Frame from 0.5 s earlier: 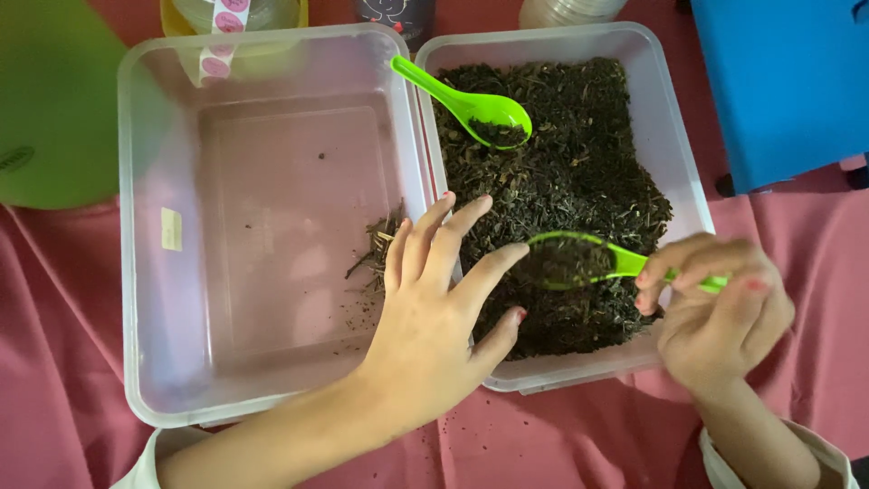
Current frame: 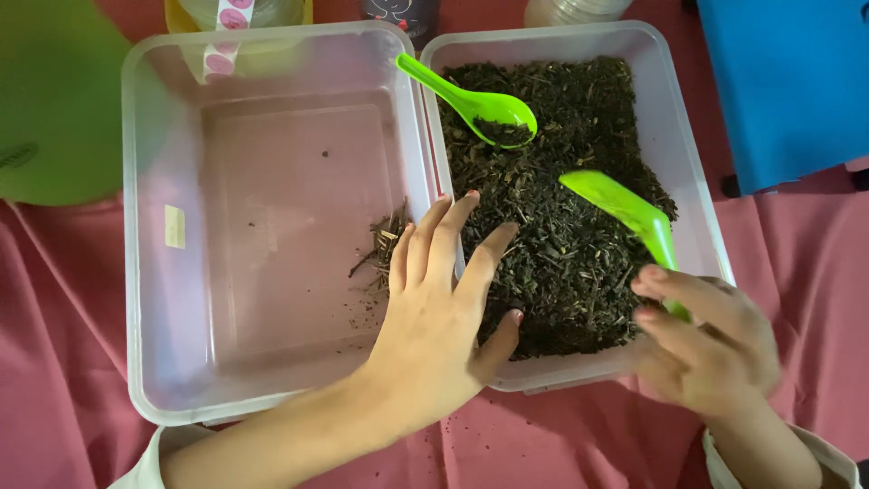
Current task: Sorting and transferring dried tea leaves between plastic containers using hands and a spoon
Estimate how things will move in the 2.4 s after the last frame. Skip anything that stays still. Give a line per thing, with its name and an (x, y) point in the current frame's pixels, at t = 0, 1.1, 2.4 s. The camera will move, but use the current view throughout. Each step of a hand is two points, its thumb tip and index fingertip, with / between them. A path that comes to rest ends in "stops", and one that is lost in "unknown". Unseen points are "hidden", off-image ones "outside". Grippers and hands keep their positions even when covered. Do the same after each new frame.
green plastic spoon: (638, 217) (573, 280) (703, 272)
left hand: (510, 315)/(512, 228) (516, 320)/(496, 203) (521, 342)/(522, 230)
right hand: (629, 367)/(643, 312) (610, 282)/(631, 324) (764, 334)/(718, 329)

